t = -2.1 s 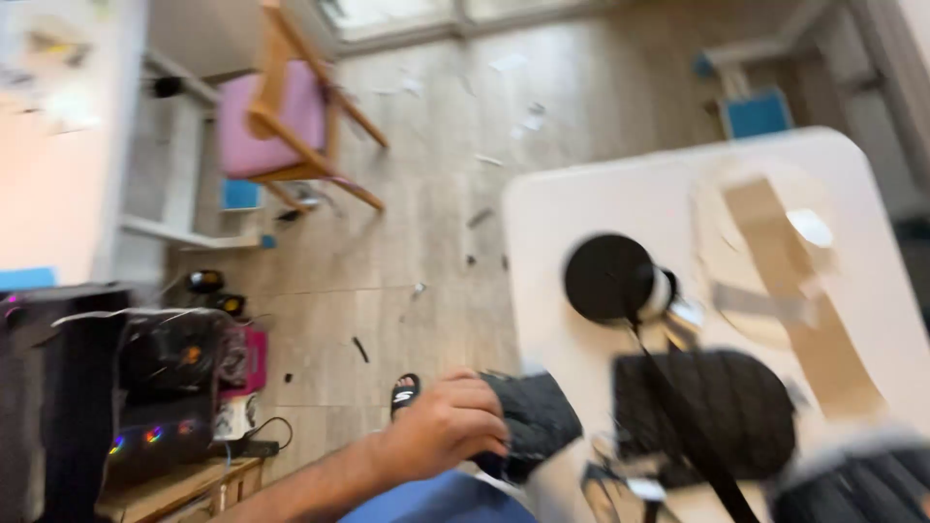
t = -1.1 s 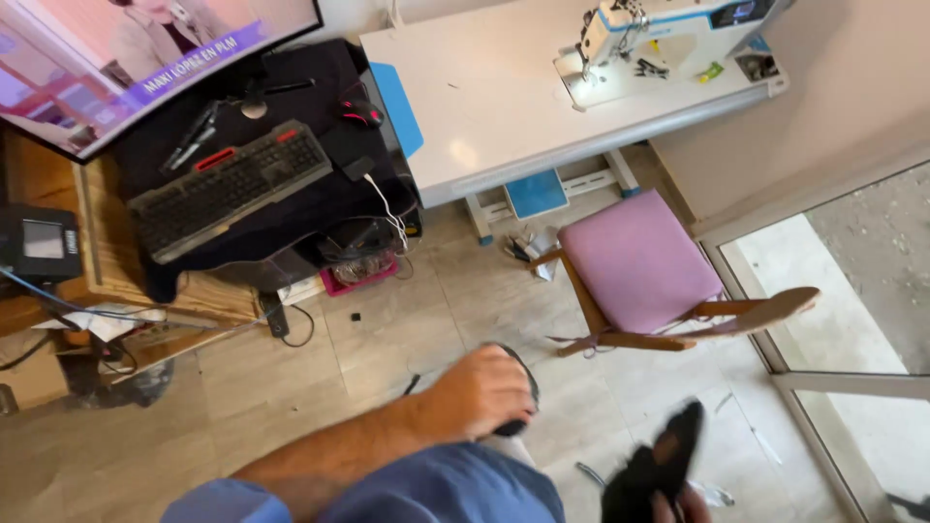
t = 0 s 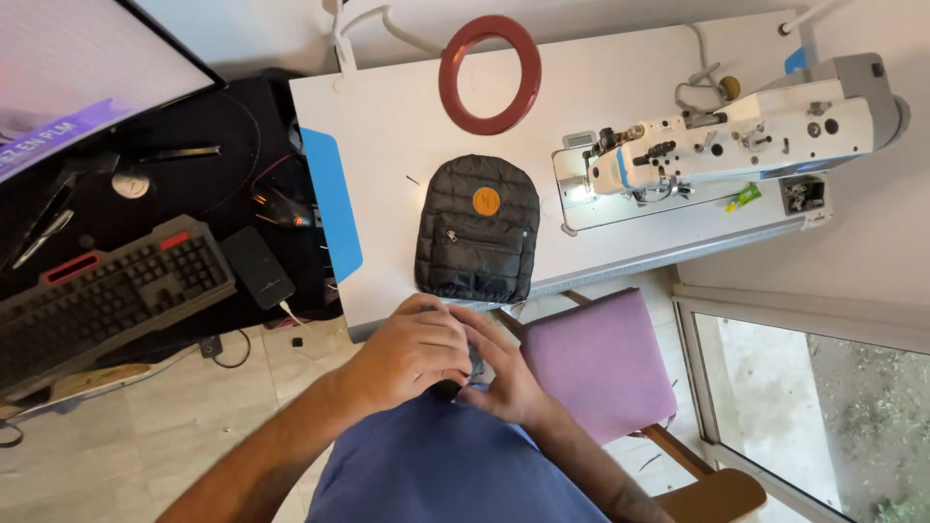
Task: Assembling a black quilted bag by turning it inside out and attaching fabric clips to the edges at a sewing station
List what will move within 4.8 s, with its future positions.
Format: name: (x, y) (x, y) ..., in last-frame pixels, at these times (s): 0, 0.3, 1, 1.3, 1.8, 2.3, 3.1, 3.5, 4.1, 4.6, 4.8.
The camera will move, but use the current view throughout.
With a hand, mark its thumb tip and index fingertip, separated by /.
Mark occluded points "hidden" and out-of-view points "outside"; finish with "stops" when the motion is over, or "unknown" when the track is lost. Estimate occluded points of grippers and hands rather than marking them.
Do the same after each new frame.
black quilted zippered fabric loop: (459, 370) (494, 320) (525, 340) (514, 346) (488, 301) (496, 289) (472, 244) (474, 234) (482, 227) stops
left hand: (481, 376)/(472, 365) (530, 370)/(522, 315) (492, 344)/(512, 297) (485, 307)/(478, 326) (417, 260)/(426, 252) (391, 291)/(398, 289) (379, 237)/(397, 241) (377, 230)/(394, 238) (401, 375)/(410, 372) outside outside
right hand: (445, 393)/(448, 323) (520, 305)/(515, 277) (569, 335)/(551, 326) (575, 321)/(581, 330) (552, 224)/(552, 236) (556, 207)/(545, 220) (519, 201)/(525, 197) (530, 293)/(524, 294) (497, 392)/(495, 388) (390, 508)/(384, 501) outside

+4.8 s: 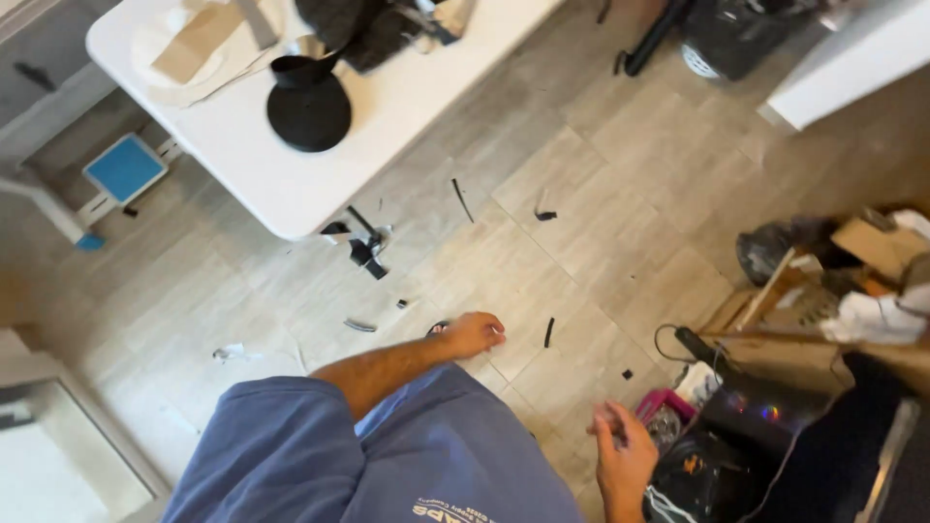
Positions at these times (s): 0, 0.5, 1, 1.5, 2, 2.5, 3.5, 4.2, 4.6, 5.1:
small clear jar: hidden hidden hidden hidden outside outside (669, 303) outside outside outside
bunch of colorful fabric clips: hidden hidden hidden hidden hidden outside (637, 295) outside outside outside
left hand: (503, 337)/(502, 336) (391, 253)/(395, 252) (497, 74)/(496, 72) outside outside outside (642, 277)/(648, 290) outside outside outside
right hand: (602, 417)/(605, 407) (510, 247)/(510, 242) (621, 98)/(618, 98) (704, 6)/(700, 12) unknown

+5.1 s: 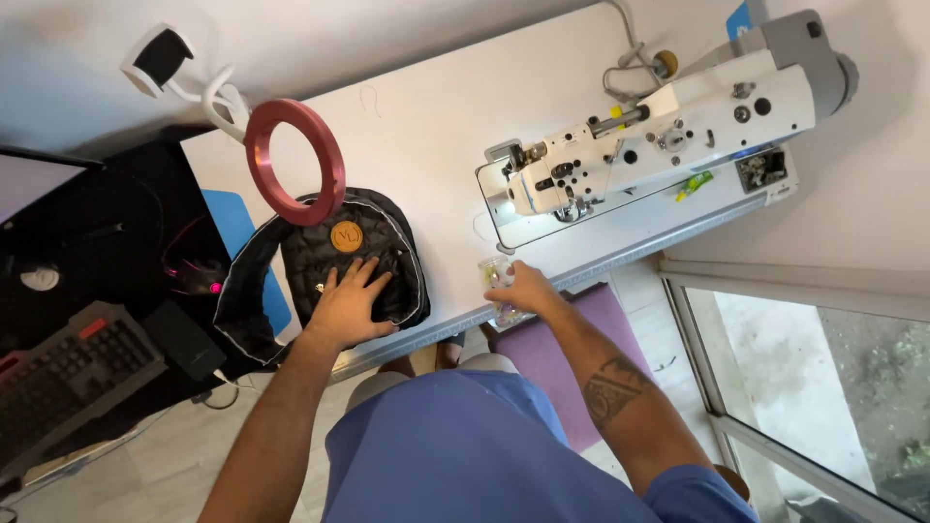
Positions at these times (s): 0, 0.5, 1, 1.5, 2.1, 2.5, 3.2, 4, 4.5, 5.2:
black quilted zippered fabric loop: (320, 283) (322, 283) (320, 287) (317, 284) (336, 289) (343, 312) (353, 364) (357, 375) (338, 378) (287, 334)
black quilted bag panel with orange patch: (349, 261) (338, 275) (320, 252) stops
small clear jar: (503, 288) (491, 291) (599, 260) (613, 215) (604, 209) stops
bunch of colorful fabric clips: (494, 275) (459, 234) (444, 223) stops
left hand: (394, 331)/(389, 279) (357, 356)/(348, 324) (343, 372)/(344, 354) (361, 373)/(357, 355) (274, 265)/(251, 240) (267, 310)/(253, 277) (303, 370)/(292, 320) (334, 372)/(324, 362) (323, 384)/(321, 365) (260, 426)/(246, 475)
right hand: (483, 301)/(509, 282) (480, 272)/(496, 291) (571, 263)/(626, 257) (582, 225)/(633, 204) (413, 260)/(426, 239) (425, 319)/(437, 303) (382, 335)/(380, 326) (400, 360)/(399, 347) (380, 373)/(382, 369) (352, 397)/(383, 388)

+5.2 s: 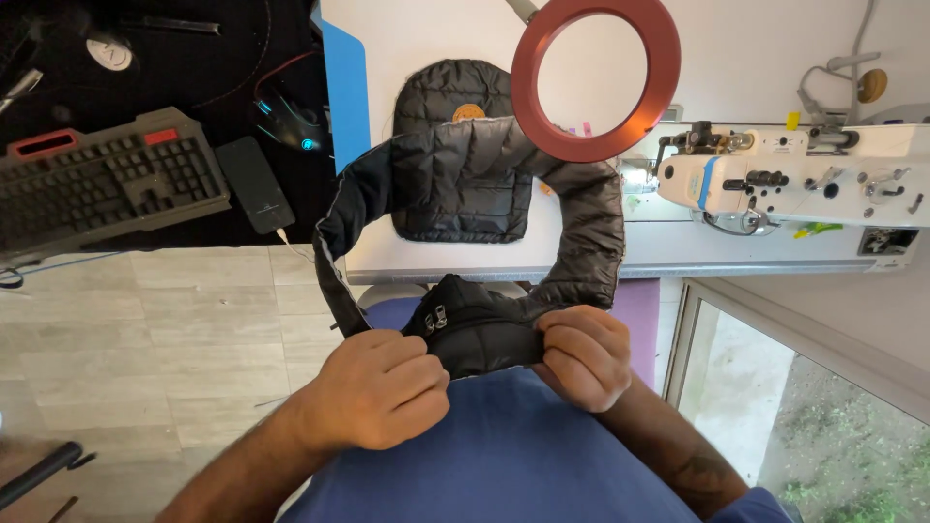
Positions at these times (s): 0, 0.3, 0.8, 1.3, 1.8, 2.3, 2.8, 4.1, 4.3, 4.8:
black quilted zippered fabric loop: (468, 261) (458, 267) (456, 271) (471, 285) (448, 302) (471, 265) (443, 286) (406, 271) (407, 234) (483, 258)
left hand: (432, 357)/(412, 404) (415, 363)/(396, 414) (424, 355)/(405, 394) (460, 368)/(463, 380) (446, 404)/(446, 409) (426, 369)/(418, 326) (431, 412)/(416, 431) (415, 280)/(356, 227) (413, 251)/(361, 207) (440, 292)/(364, 242)
right hand: (527, 358)/(551, 356) (530, 359)/(549, 357) (521, 364)/(548, 364) (513, 383)/(541, 374) (489, 364)/(534, 366) (489, 354)/(544, 364) (527, 334)/(539, 349) (502, 248)/(497, 228) (499, 275)/(509, 242) (560, 238)/(547, 246)

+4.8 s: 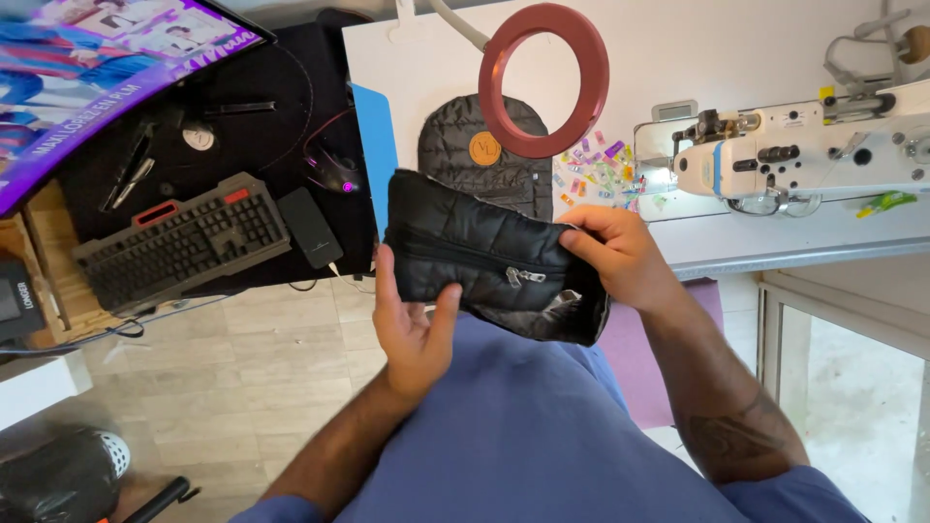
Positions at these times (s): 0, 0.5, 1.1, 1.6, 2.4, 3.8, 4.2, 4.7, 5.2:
black quilted zippered fabric loop: (491, 259) (509, 313) (498, 287) (475, 299) (458, 306) (404, 349) (400, 411) (390, 469) (522, 433)
left hand: (455, 292)/(382, 251) (421, 364)/(409, 342) (431, 236)/(430, 252) (405, 241)/(396, 277) (385, 255)/(377, 292) (340, 341)/(352, 337) (343, 405)/(343, 333) outside/(371, 504) (435, 447)/(420, 429)
right hand: (561, 233)/(550, 242) (546, 281)/(528, 279) (554, 233)/(551, 244) (528, 242)/(525, 251) (514, 248)/(507, 254) (489, 366)/(478, 314) (422, 450)/(422, 443) outside (565, 447)/(577, 400)

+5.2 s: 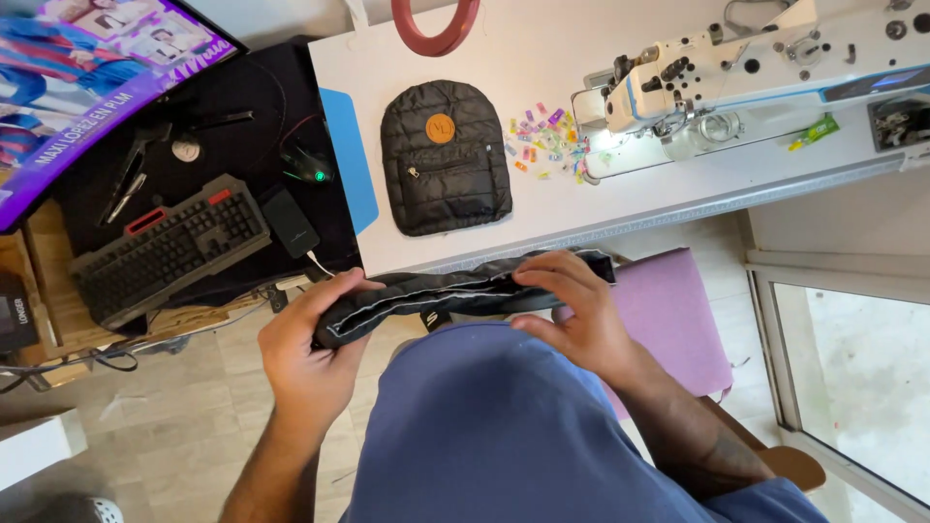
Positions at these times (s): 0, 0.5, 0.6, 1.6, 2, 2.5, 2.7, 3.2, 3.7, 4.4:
black quilted zippered fabric loop: (462, 295) (484, 290) (489, 290) (500, 304) (497, 310) (489, 313) (486, 313) (495, 298) (483, 296) (464, 305)
left hand: (379, 305)/(357, 272) (369, 322)/(345, 281) (368, 326)/(350, 283) (382, 307)/(349, 330) (376, 312)/(346, 336) (374, 311)/(344, 335) (375, 315)/(343, 335) (350, 339)/(328, 330) (338, 324)/(322, 321) (350, 307)/(348, 296)
right hand: (511, 319)/(518, 276) (527, 291)/(532, 279) (527, 289)/(531, 280) (515, 300)/(538, 308) (506, 300)/(533, 306) (500, 301)/(511, 283) (502, 303)/(506, 296) (518, 296)/(527, 299) (526, 286)/(534, 293) (543, 287)/(551, 285)

